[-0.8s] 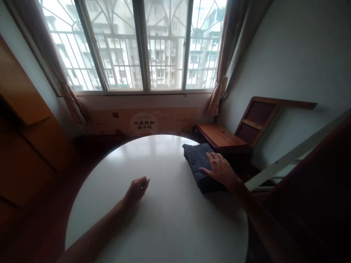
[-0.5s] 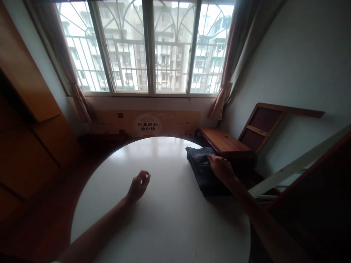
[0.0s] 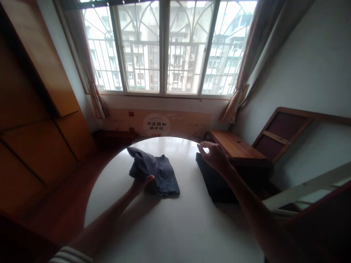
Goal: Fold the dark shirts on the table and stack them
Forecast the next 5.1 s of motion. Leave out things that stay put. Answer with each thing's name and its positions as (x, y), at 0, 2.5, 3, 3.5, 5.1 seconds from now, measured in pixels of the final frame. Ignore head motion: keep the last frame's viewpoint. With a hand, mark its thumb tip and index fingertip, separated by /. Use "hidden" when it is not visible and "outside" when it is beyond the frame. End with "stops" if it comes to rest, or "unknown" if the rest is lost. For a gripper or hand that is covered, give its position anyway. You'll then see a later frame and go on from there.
gray polo shirt with white trim: (155, 172) hidden (191, 152) (190, 164) (174, 160)
black shirts: (216, 183) (157, 162) (157, 168) (172, 196) (146, 187)
right hand: (198, 147)/(199, 148) (172, 150)/(169, 142) (207, 152)/(205, 143) (174, 241)/(158, 235) (171, 176)/(164, 162)

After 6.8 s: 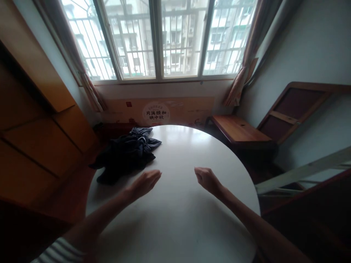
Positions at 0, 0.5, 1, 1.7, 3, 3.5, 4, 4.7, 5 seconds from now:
gray polo shirt with white trim: (144, 140) (144, 140) (144, 140) (144, 140) (144, 140) (144, 140) (160, 150) (187, 165) (181, 177)
left hand: (159, 177)/(156, 184) (166, 176)/(170, 168) (169, 184)/(169, 164) (169, 195)/(169, 167) (169, 196)/(169, 167) (160, 152)/(156, 156) unknown
right hand: (198, 174)/(202, 181) (193, 175)/(192, 174) (184, 185)/(183, 170) unknown

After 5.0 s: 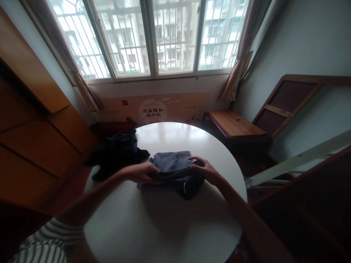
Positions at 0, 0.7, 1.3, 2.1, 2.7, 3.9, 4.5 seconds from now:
gray polo shirt with white trim: (174, 172) (179, 174) (180, 174) (174, 149) (170, 151) (167, 179) (173, 173)
left hand: (160, 182)/(156, 183) (167, 149)/(168, 149) (162, 159)/(163, 160) (160, 156)/(158, 154) (147, 148)/(148, 151) (146, 159)/(153, 158) (173, 148)/(172, 143)
right hand: (192, 166)/(189, 160) (196, 163)/(196, 156) (201, 168)/(195, 161) (180, 170)/(180, 162) (188, 168)/(188, 173) (203, 167)/(199, 158) (198, 147)/(199, 142)

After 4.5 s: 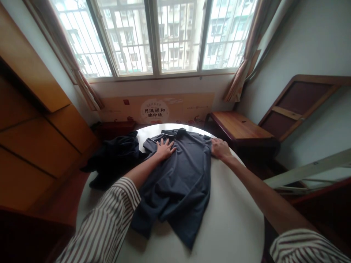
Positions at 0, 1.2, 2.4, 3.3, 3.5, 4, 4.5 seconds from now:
gray polo shirt with white trim: (177, 179) (186, 190) (183, 179) (191, 180) (193, 177) stops
left hand: (177, 153)/(176, 147) (177, 151)/(176, 145) (135, 229)/(148, 226) (177, 139)/(175, 137) (181, 133)/(179, 129) (180, 137)/(183, 135) (178, 131)/(179, 130)

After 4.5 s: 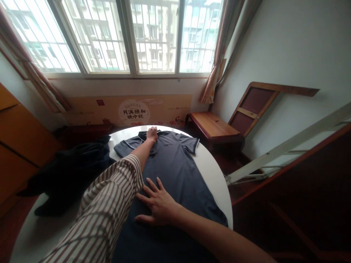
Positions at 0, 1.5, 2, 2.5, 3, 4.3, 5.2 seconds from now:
gray polo shirt with white trim: (170, 181) (169, 189) (169, 189) (171, 192) (171, 194) (161, 198) (159, 205)
left hand: (155, 133)/(157, 132) (169, 149)/(166, 142) (169, 149)/(166, 142) (169, 149)/(166, 142) (169, 149)/(166, 143) (118, 210)/(121, 200) outside
right hand: (136, 223)/(134, 193) (185, 142)/(188, 142) (167, 137)/(168, 134) (185, 137)/(192, 135) (188, 139)/(192, 136) (197, 179)/(202, 166) (237, 239)/(233, 232)

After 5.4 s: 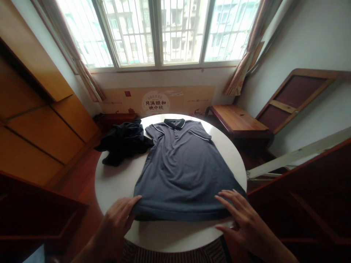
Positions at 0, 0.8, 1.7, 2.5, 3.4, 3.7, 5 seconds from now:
left hand: (131, 208)/(141, 198) (128, 203)/(134, 208) (161, 144)/(164, 140) (154, 132)/(152, 132) (157, 145)/(157, 137) (151, 169)/(142, 167) (167, 162)/(171, 158)
right hand: (219, 220)/(216, 198) (263, 208)/(245, 192) (185, 169)/(178, 171) (169, 159)/(167, 159) (162, 219)/(151, 196) (215, 168)/(219, 172) (188, 240)/(170, 211)

